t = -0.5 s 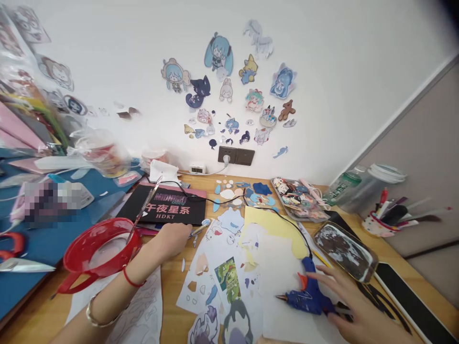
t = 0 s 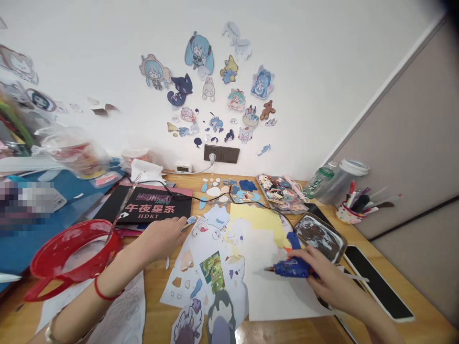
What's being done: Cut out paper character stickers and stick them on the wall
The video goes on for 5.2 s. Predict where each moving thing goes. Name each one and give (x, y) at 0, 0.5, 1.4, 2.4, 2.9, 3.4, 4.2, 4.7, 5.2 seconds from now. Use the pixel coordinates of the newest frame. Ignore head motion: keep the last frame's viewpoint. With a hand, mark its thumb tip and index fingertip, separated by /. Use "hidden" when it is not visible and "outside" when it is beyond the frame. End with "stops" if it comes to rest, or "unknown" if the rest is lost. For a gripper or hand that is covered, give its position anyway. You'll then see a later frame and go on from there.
blue hot glue gun: (294, 264) (335, 209) (357, 167) (347, 170) (343, 170) (347, 170) (353, 173) (352, 174) (347, 173)
patterned pen-shaped craft knife: (185, 225) (168, 238) stops
blank white paper sheet: (276, 282) (276, 282) (288, 274) (290, 269) (285, 265) (288, 265) (285, 271) stops
yellow paper sheet: (257, 219) (257, 219) (271, 222) (279, 228) (285, 231) (278, 228) (260, 224) stops
left hand: (185, 234)/(182, 229) (220, 259)/(222, 247) (263, 244)/(265, 235) (289, 292)/(284, 293) (296, 306)/(290, 305) (286, 297)/(277, 288) (219, 207)/(216, 204) (209, 214)/(206, 213) (203, 229)/(205, 223)
right hand: (314, 276)/(289, 255) (329, 221)/(323, 200) (335, 187)/(345, 172) (333, 186)/(341, 172) (329, 186)/(339, 172) (332, 187)/(340, 172) stops

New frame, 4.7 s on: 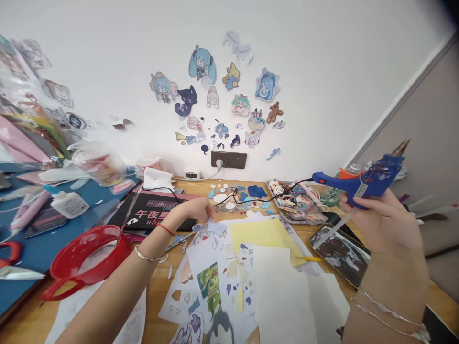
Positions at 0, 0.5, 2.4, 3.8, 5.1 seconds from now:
blue hot glue gun: (368, 183) (363, 182) (374, 184) (279, 218) (265, 244)
blank white paper sheet: (294, 296) (294, 296) (303, 302) (275, 273) (275, 273)
cut-up sheet with green picture: (209, 284) (209, 284) (209, 284) (214, 307) (212, 288)
left hand: (213, 222)/(210, 220) (205, 239)/(208, 232) (283, 313)/(281, 312) (229, 275)/(233, 254) (219, 279)/(220, 269)
right hand: (352, 198)/(362, 179) (351, 198)/(359, 179) (358, 200)/(367, 181) (291, 236)/(279, 208) (278, 256)/(268, 239)

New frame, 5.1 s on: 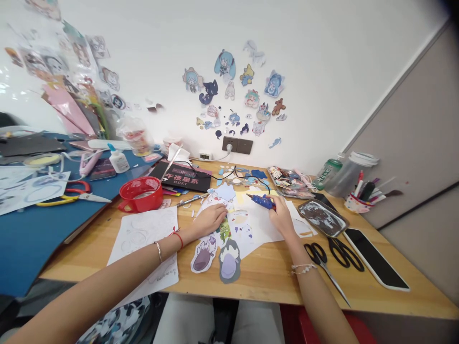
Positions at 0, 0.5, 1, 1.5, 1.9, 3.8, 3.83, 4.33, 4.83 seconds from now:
blue hot glue gun: (263, 200) (263, 201) (265, 202) (284, 207) (269, 226) stops
left hand: (229, 217)/(230, 213) (224, 208)/(225, 205) (220, 202)/(223, 206) (223, 206)/(226, 212) (223, 209)/(230, 213) (191, 194)/(193, 187) (191, 195)/(192, 189) (202, 199)/(205, 193) unknown
right hand: (272, 208)/(266, 196) (273, 210)/(270, 190) (276, 213)/(264, 194) (293, 216)/(283, 207) (284, 237)/(268, 222) (285, 235)/(277, 223) stops

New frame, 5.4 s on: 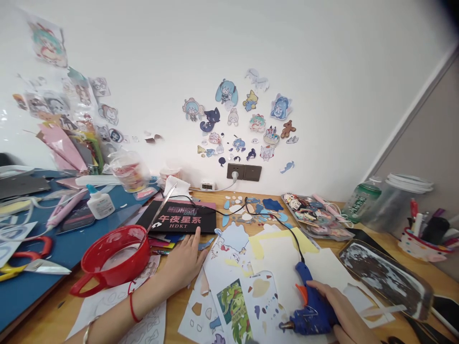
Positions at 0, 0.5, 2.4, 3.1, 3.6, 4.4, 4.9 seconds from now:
blue hot glue gun: (313, 308) (314, 308) (306, 315) stops
black book with pink lettering: (179, 217) (176, 207) (176, 204) (176, 216) stops
cut-up sheet with green picture: (232, 305) (232, 305) (232, 305) (232, 305) (232, 305) (232, 305) (244, 304)
left hand: (206, 249)/(200, 229) (199, 229)/(196, 218) (189, 211)/(186, 207) (190, 244)/(185, 238) unknown
right hand: (339, 320)/(313, 288) (339, 320)/(313, 287) (178, 225)/(181, 221) (246, 257)/(241, 260) (278, 276)/(274, 282) (284, 272)/(271, 271) (310, 273)/(287, 266)

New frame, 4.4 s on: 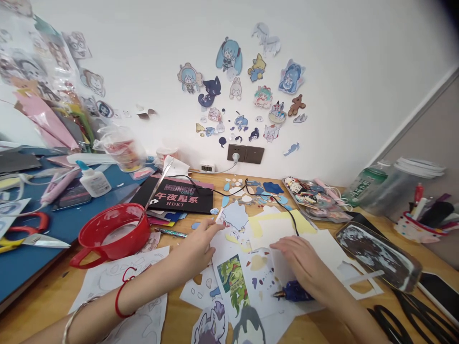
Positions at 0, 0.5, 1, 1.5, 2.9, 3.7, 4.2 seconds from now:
cut-up sheet with green picture: (232, 277) (243, 277) (234, 276) (233, 280) stops
left hand: (209, 245)/(224, 230) (225, 287)/(252, 277) (210, 266)/(234, 250) (215, 255)/(221, 243) (218, 260)/(223, 250) (218, 260)/(223, 253) (219, 254)/(222, 246)
right hand: (284, 250)/(271, 249) (307, 251)/(285, 245) (307, 251)/(285, 246) (306, 252)/(286, 248) (298, 254)/(286, 251) stops

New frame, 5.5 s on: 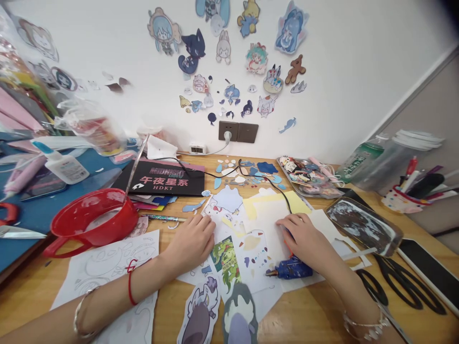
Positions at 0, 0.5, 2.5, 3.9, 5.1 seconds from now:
small black-handled scissors: (379, 298) (379, 298) (379, 298) (336, 314) (330, 300)
left hand: (212, 234)/(211, 234) (212, 233)/(212, 234) (215, 232)/(212, 235) (214, 235)/(211, 234) (199, 207)/(200, 202)
right hand: (286, 229)/(277, 225) (286, 229)/(277, 225) (367, 248)/(366, 254) (347, 311)/(326, 303) (316, 235)/(288, 234)

